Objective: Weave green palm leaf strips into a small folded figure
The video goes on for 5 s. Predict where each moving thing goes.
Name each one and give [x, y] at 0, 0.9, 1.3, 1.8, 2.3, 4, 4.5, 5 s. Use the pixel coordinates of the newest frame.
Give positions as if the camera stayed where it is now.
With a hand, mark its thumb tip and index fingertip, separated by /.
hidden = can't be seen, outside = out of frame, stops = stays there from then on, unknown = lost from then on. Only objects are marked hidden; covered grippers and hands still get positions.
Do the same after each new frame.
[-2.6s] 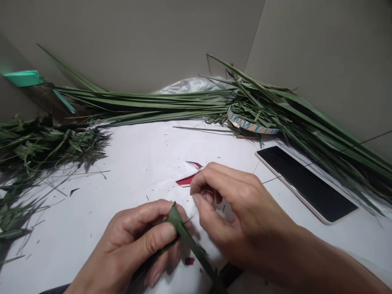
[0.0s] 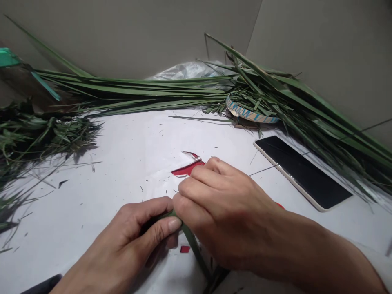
folded green palm leaf figure: [176, 217] [177, 213] [179, 212] [172, 210] [169, 207] [152, 209] [137, 200] [120, 186]
scissors with red and yellow handles: [242, 243] [242, 243] [242, 243] [242, 243] [242, 243] [242, 243] [240, 245] [236, 214]
long thin palm leaf rib: [263, 170] [260, 160] [263, 164] [255, 153] [251, 148] stops
left hand: [187, 221]/[177, 239] [178, 207]/[174, 242] [181, 210]/[181, 241] [173, 200]/[179, 229] [165, 202]/[170, 230] [165, 200]/[162, 229] [147, 193]/[146, 221] [126, 174]/[134, 199]
right hand: [187, 205]/[188, 227] [185, 197]/[179, 207] [189, 200]/[187, 215] [220, 157]/[220, 162] [185, 214]/[195, 228] unknown

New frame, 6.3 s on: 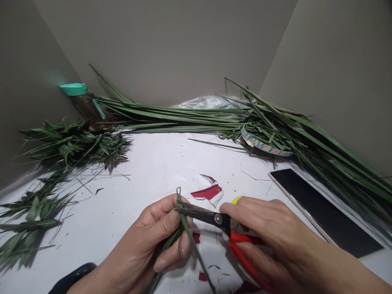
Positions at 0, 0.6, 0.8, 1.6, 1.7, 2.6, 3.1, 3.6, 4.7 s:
folded green palm leaf figure: [181, 211] [182, 209] [182, 209] [187, 214] [191, 217] [196, 228] [200, 229] stops
long thin palm leaf rib: [268, 180] [268, 180] [268, 180] hidden hidden hidden [303, 215] [305, 216] [301, 214]
left hand: [190, 204]/[201, 220] [188, 205]/[196, 227] [188, 200]/[195, 227] [193, 209]/[199, 236] [197, 211]/[201, 237] [204, 226]/[208, 252] [204, 226]/[208, 252] [203, 226]/[210, 254] [206, 225]/[213, 252]
right hand: [241, 234]/[229, 236] [239, 231]/[223, 223] [238, 235]/[225, 231] [246, 202]/[239, 202] [249, 186]/[243, 181] [242, 181]/[239, 184] [231, 237]/[214, 248] [236, 238]/[219, 251] [234, 243]/[220, 259]

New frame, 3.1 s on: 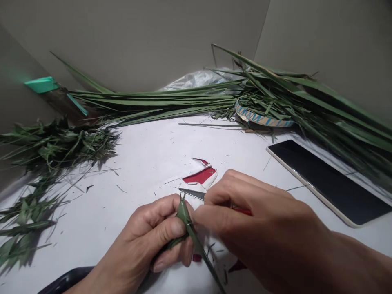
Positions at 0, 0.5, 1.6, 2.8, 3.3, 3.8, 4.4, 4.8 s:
folded green palm leaf figure: [184, 216] [184, 214] [186, 214] [188, 215] [189, 215] [188, 213] [182, 206] [176, 201]
long thin palm leaf rib: [295, 188] [298, 188] [293, 186] [282, 180] [284, 183] [286, 186] [287, 188] [286, 191]
left hand: [188, 212]/[194, 238] [188, 212]/[195, 240] [192, 210]/[198, 237] [188, 210]/[197, 240] [191, 210]/[193, 237] [188, 209]/[190, 237] [186, 200]/[187, 228] [180, 194]/[181, 219]
right hand: [217, 221]/[198, 234] [224, 220]/[205, 236] [220, 226]/[206, 244] [219, 215]/[212, 239] [219, 213]/[210, 239] [209, 223]/[205, 242] [213, 232]/[198, 254] [214, 243]/[192, 257]

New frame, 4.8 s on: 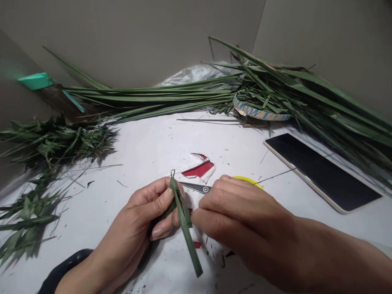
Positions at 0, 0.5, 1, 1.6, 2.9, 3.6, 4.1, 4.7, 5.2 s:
folded green palm leaf figure: [175, 193] [175, 192] [177, 194] [184, 204] stops
long thin palm leaf rib: [276, 176] [273, 171] [289, 172] [275, 168] [273, 171] [271, 172] [272, 173] [268, 170] [269, 173]
left hand: [179, 186]/[180, 208] [180, 185]/[179, 205] [180, 188]/[182, 211] [191, 199]/[194, 221] [188, 200]/[190, 222] [188, 198]/[189, 221] [188, 198]/[191, 219] [187, 200]/[195, 224] [189, 198]/[187, 221]
right hand: [210, 226]/[190, 241] [208, 217]/[187, 241] [226, 206]/[209, 223] [213, 205]/[197, 211] [214, 212]/[199, 226] [214, 207]/[196, 221] [213, 209]/[196, 219] [205, 209]/[198, 229] [213, 208]/[195, 227]

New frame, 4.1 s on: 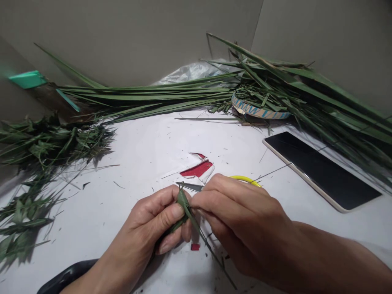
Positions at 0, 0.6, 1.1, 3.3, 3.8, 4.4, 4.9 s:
long thin palm leaf rib: [273, 172] [268, 170] [269, 173] [268, 170] stops
left hand: [186, 200]/[189, 222] [185, 202]/[193, 226] [187, 200]/[185, 224] [186, 199]/[186, 228] [185, 200]/[189, 230] [185, 198]/[183, 224] [181, 195]/[181, 219]
right hand: [212, 211]/[194, 221] [203, 210]/[196, 232] [211, 210]/[193, 230] [214, 209]/[197, 225] [218, 208]/[197, 217] [210, 220]/[195, 233] [224, 229]/[204, 248]

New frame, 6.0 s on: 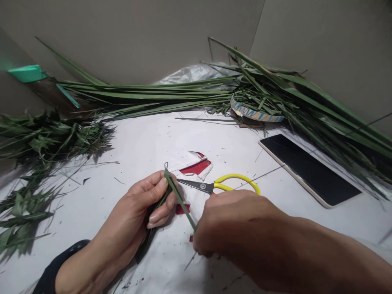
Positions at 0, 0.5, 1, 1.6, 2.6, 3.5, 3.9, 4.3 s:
folded green palm leaf figure: [170, 183] [170, 184] [175, 189] [174, 189] [178, 193] [183, 197] [184, 196] [185, 191]
long thin palm leaf rib: [267, 173] [272, 171] [277, 168] stops
left hand: [173, 176]/[170, 201] [176, 179]/[176, 205] [180, 188]/[186, 202] [182, 186]/[186, 206] [184, 194]/[188, 211] [173, 223]/[183, 188] [163, 222]/[181, 186] [176, 206]/[183, 185]
right hand: [222, 239]/[212, 270] [226, 168]/[216, 175] [203, 201]/[199, 208] [209, 206]/[192, 220] [192, 188]/[191, 198] [203, 205]/[209, 214] [204, 211]/[208, 218] [209, 198]/[203, 208]

